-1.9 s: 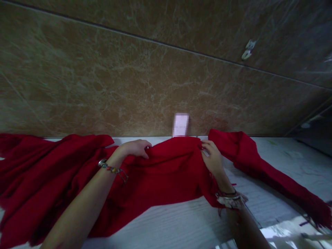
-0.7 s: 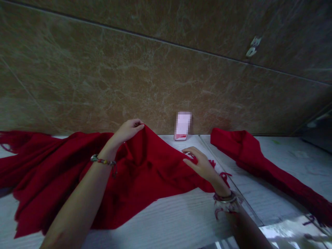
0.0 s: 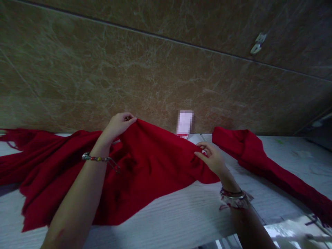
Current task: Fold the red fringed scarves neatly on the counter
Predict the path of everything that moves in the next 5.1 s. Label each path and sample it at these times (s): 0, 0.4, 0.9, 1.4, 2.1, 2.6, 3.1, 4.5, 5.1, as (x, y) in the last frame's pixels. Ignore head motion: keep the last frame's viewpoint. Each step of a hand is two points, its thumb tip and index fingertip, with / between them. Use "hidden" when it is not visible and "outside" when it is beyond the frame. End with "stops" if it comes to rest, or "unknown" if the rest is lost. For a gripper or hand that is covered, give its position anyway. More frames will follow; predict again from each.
red fringed scarf: (130, 176) (133, 183) (132, 181) (137, 167) (136, 182) (133, 185) (131, 190) (129, 186) (128, 190)
left hand: (135, 119)/(135, 122) (148, 158)/(155, 145) (144, 154)/(147, 151) (102, 84)/(108, 101) (135, 136)/(139, 138) (146, 156)/(148, 147) (160, 157)/(159, 147) (167, 172)/(173, 164) (176, 188)/(183, 169)
right hand: (195, 152)/(196, 148) (216, 139)/(215, 134) (221, 131)/(220, 132) (270, 154)/(265, 154) (193, 148)/(193, 142) (205, 166)/(207, 164) (219, 150)/(221, 149) (233, 172)/(228, 166) (215, 189)/(207, 176)

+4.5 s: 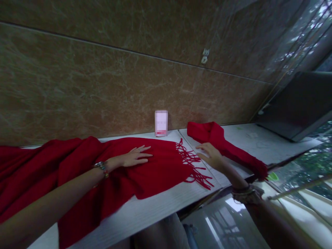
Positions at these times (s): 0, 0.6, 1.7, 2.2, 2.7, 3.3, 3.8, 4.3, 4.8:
red fringed scarf: (112, 181) (112, 185) (115, 183) (118, 183) (118, 185) (117, 187) (120, 186) (124, 182) (125, 179)
left hand: (148, 164)/(153, 157) (156, 175)/(162, 160) (167, 169)/(169, 156) (167, 166)/(165, 151) (164, 167)/(163, 151) unknown
right hand: (197, 154)/(194, 150) (188, 170)/(181, 162) (190, 160)/(184, 156) (196, 159)/(191, 156) (198, 162)/(191, 162) (194, 163)/(190, 164) (186, 154)/(182, 152) unknown

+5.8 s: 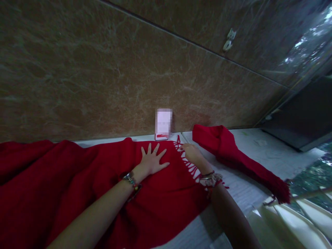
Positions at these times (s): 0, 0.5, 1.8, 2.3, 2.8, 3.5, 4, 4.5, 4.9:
right hand: (187, 151)/(180, 151) (189, 151)/(183, 147) (177, 151)/(178, 146) (176, 149)/(178, 142) (181, 152)/(180, 146) (193, 152)/(189, 152) (196, 151)/(192, 151) (194, 153)/(190, 154) (192, 157)/(189, 159)

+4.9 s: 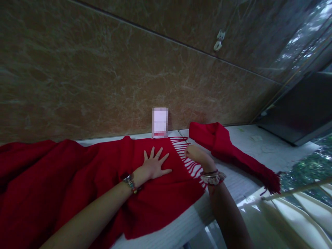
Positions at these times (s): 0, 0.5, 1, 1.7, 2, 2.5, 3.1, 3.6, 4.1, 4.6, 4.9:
red fringed scarf: (108, 178) (108, 179) (109, 178) (109, 178) (110, 178) (109, 180) (89, 195) (82, 211) (63, 210) (59, 210) (49, 215)
right hand: (188, 152)/(185, 155) (193, 149)/(192, 152) unknown

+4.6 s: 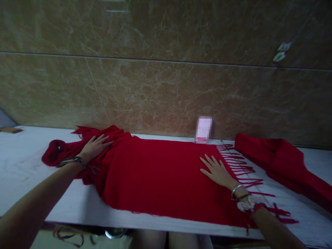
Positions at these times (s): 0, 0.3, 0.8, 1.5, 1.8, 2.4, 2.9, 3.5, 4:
red fringed scarf: (135, 173) (133, 172) (129, 171) (132, 171) (134, 174) (135, 172) (130, 173) (127, 174) (126, 170)
left hand: (105, 146)/(112, 143) (119, 148)/(123, 142) (112, 148)/(116, 144) (126, 145)/(129, 141) (128, 150)/(132, 152) (121, 137)/(120, 137) (131, 153)/(132, 148) (123, 171)/(125, 157) (142, 187)/(148, 170)
right hand: (199, 170)/(199, 158) (199, 167)/(199, 156) (198, 167)/(198, 157) (201, 168)/(200, 158) (202, 168)/(200, 158) (202, 168)/(200, 159) (202, 169)/(200, 158) (192, 181)/(190, 166) (180, 191)/(177, 172)

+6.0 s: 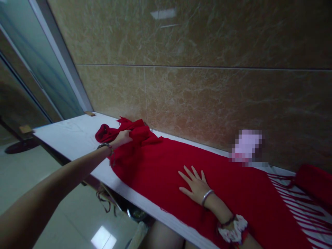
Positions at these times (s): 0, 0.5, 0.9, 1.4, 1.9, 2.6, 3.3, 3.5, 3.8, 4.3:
red fringed scarf: (145, 163) (154, 163) (157, 157) (147, 162) (146, 163) (145, 166) (153, 170) (152, 169) (154, 171) (155, 172)
left hand: (134, 137)/(135, 133) (153, 145)/(152, 134) (136, 122)/(140, 119) (144, 145)/(147, 134) unknown

